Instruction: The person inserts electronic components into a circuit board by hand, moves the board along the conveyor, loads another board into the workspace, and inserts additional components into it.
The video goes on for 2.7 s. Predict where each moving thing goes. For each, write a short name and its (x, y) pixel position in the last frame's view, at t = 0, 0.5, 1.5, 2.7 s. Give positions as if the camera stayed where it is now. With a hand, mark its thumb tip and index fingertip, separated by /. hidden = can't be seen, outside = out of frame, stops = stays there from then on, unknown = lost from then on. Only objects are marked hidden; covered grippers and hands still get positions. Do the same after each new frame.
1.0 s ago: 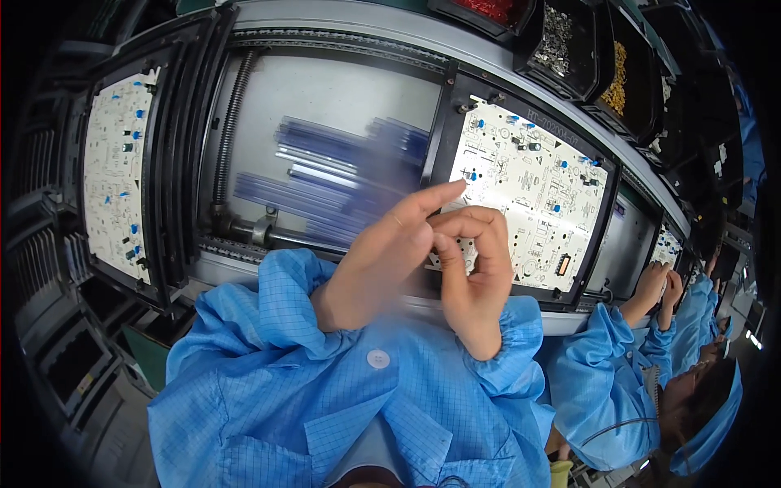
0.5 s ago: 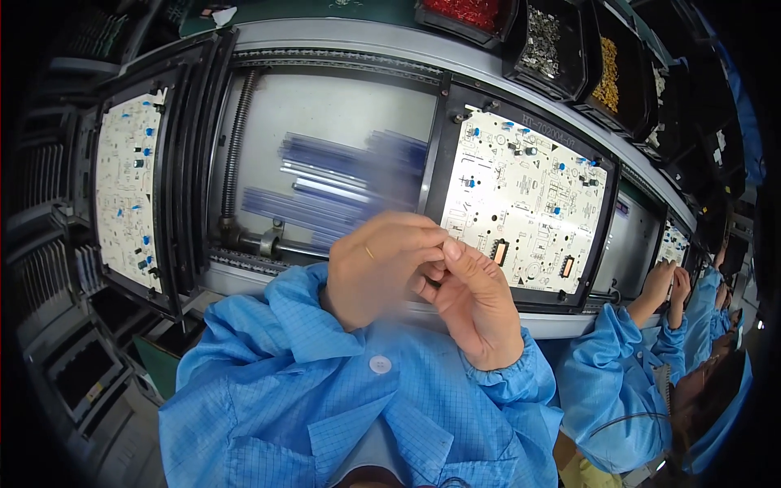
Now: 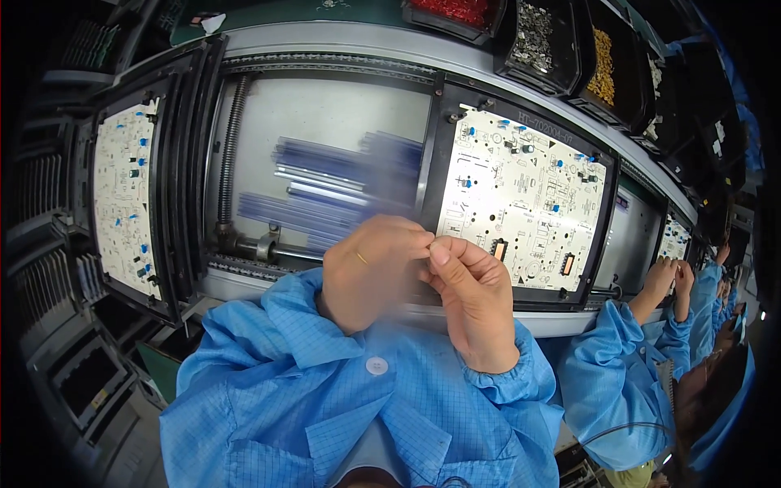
small electronic component: (431, 246) (479, 216) (502, 187) (508, 189)
left hand: (412, 253)/(424, 241) (400, 248)/(410, 219) (324, 245)/(340, 231) (330, 239)/(349, 233)
right hand: (440, 247)/(426, 244) (480, 219)/(471, 221) (501, 188)/(503, 195) (516, 225)/(506, 193)

